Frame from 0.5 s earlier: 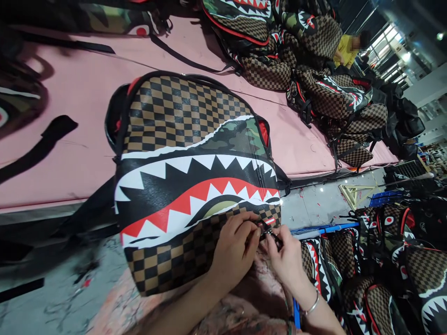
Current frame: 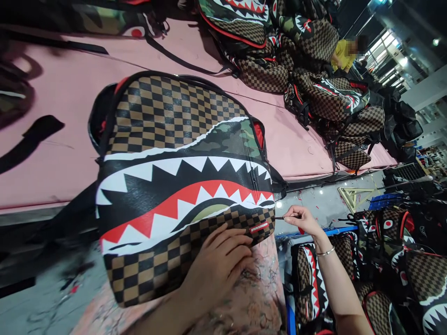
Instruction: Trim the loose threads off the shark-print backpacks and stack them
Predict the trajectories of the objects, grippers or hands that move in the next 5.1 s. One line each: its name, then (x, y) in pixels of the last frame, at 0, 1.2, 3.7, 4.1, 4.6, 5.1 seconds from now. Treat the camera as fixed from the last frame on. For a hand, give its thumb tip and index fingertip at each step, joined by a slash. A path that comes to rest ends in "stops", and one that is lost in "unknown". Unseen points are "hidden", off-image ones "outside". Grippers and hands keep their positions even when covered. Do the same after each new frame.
checkered shark-print backpack: (183, 186) (177, 183) (223, 186) (230, 184) (183, 195) (236, 190)
small black thread snips: (286, 218) (273, 217) (198, 237) (230, 232) (206, 220) (195, 233)
left hand: (249, 259)/(251, 261) (234, 249)/(237, 248) (195, 262)/(205, 251) (74, 192)/(84, 184) (117, 252)/(124, 223) (166, 250)/(157, 233)
right hand: (284, 221)/(286, 221) (268, 225)/(270, 223) (201, 238)/(168, 242) (227, 240)/(226, 230) (217, 226)/(206, 219) (216, 234)/(199, 227)

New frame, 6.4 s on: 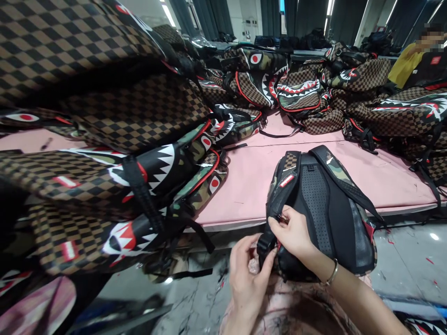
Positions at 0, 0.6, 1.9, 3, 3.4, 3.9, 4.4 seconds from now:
checkered shark-print backpack: (318, 214) (317, 217) (304, 210) (306, 211) (315, 205) (314, 208) (300, 218)
small black thread snips: (281, 220) (276, 234) (263, 221) (274, 264) (284, 243) (280, 235) (272, 238)
left hand: (273, 254)/(259, 237) (257, 246)/(259, 241) (253, 250)/(242, 233) (260, 233)/(260, 227) (268, 232)/(270, 229) (266, 238)/(261, 228) (254, 244)/(251, 237)
right hand: (269, 220)/(269, 221) (280, 237)/(277, 233) (249, 227)/(259, 229) (279, 250)/(271, 248) (286, 234)/(285, 237) (275, 230)/(277, 235) (259, 234)/(266, 240)

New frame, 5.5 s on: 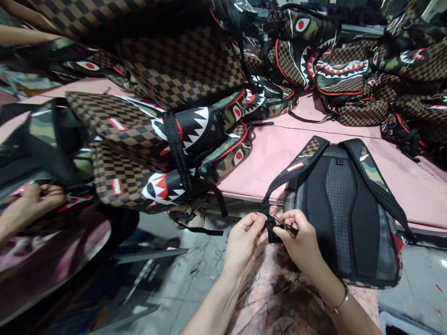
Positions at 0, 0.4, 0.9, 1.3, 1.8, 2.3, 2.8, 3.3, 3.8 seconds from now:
small black thread snips: (285, 226) (283, 227) (295, 216) (273, 228) (273, 244) (285, 239) (277, 229) (279, 233) (284, 228)
left hand: (267, 217)/(264, 224) (266, 218)/(263, 221) (259, 210)/(260, 217) (259, 225)/(258, 218) (264, 225)/(262, 226) (268, 220)/(267, 223) (262, 223)/(263, 221) (264, 225)/(263, 228) (263, 228)/(263, 224)
right hand: (279, 227)/(281, 223) (294, 232)/(288, 228) (289, 220)/(286, 219) (271, 229)/(273, 233) (275, 236)/(274, 244) (276, 235)/(274, 241) (271, 232)/(267, 235) (272, 235)/(269, 237) (274, 233)/(272, 233)

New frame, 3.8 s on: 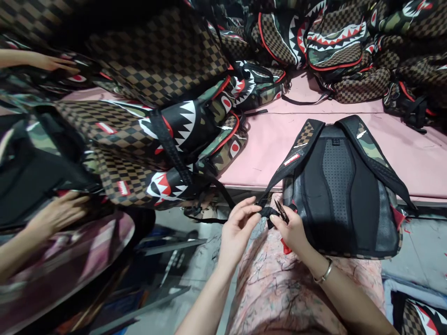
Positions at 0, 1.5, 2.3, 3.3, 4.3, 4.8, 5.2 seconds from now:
small black thread snips: (281, 211) (290, 209) (284, 202) (286, 206) (291, 213) (289, 214) (286, 217)
left hand: (259, 212)/(260, 209) (267, 210)/(270, 207) (267, 209)/(270, 208) (270, 216)/(269, 214) (271, 210)/(272, 212) (272, 210)/(273, 214) (271, 215)/(271, 217)
right hand: (272, 216)/(271, 216) (292, 215)/(288, 205) (272, 211)/(273, 202) (266, 217)/(275, 217) (298, 218)/(293, 214) (295, 215)/(291, 216) (276, 225)/(280, 218)

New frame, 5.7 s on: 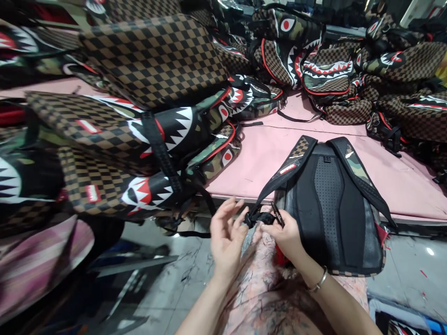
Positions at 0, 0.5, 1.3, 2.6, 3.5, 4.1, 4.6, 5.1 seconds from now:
checkered shark-print backpack: (328, 207) (327, 209) (329, 210) (329, 207) (328, 205) (330, 205) (326, 209) (317, 204)
small black thread snips: (278, 216) (291, 212) (268, 243) (284, 231) (285, 237) (308, 232) (311, 200) (304, 197)
left hand: (249, 221)/(242, 207) (191, 287)/(219, 246) (250, 254)/(253, 221) (270, 248)/(271, 259) (274, 248)/(266, 262) (242, 232)/(251, 245) (288, 187)/(288, 188) (287, 196)/(288, 191)
right hand: (262, 224)/(267, 219) (278, 213)/(285, 222) (271, 249)/(265, 239) (291, 238)/(286, 239) (294, 238)/(286, 237) (303, 238)/(299, 234) (310, 202)/(311, 201) (301, 197)/(302, 199)

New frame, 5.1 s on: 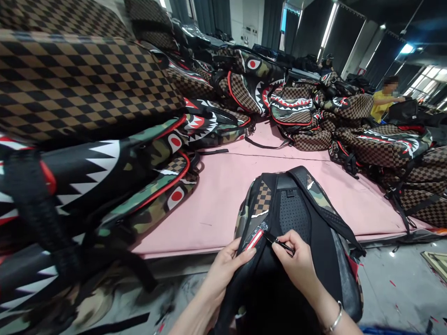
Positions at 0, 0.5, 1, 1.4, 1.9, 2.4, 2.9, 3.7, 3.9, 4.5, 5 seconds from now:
checkered shark-print backpack: (295, 253) (291, 248) (282, 248) (276, 245) (277, 244) (273, 246) (273, 250) (283, 257) (286, 257) (291, 257) (296, 259)
small black thread snips: (279, 243) (278, 240) (275, 220) (270, 216) (267, 216) (260, 222) (269, 224) (269, 245) (287, 245) (273, 248) (269, 246)
left hand: (259, 249)/(260, 239) (257, 249)/(259, 240) (243, 255)/(248, 248) (235, 254)/(244, 245) (237, 252)/(246, 242) (239, 253)/(242, 248) (242, 260)/(252, 236) (262, 254)/(271, 226) (262, 245)/(258, 224) (240, 264)/(243, 269) (204, 282)/(209, 266)
right hand: (275, 245)/(277, 246) (275, 244)/(278, 244) (271, 228)/(273, 224) (266, 226)/(269, 219) (262, 226)/(265, 221) (252, 237)/(256, 229) (261, 232)/(265, 227) (275, 259)/(271, 249) (283, 246)/(283, 244) (260, 249)/(264, 253) (257, 251)/(261, 255)

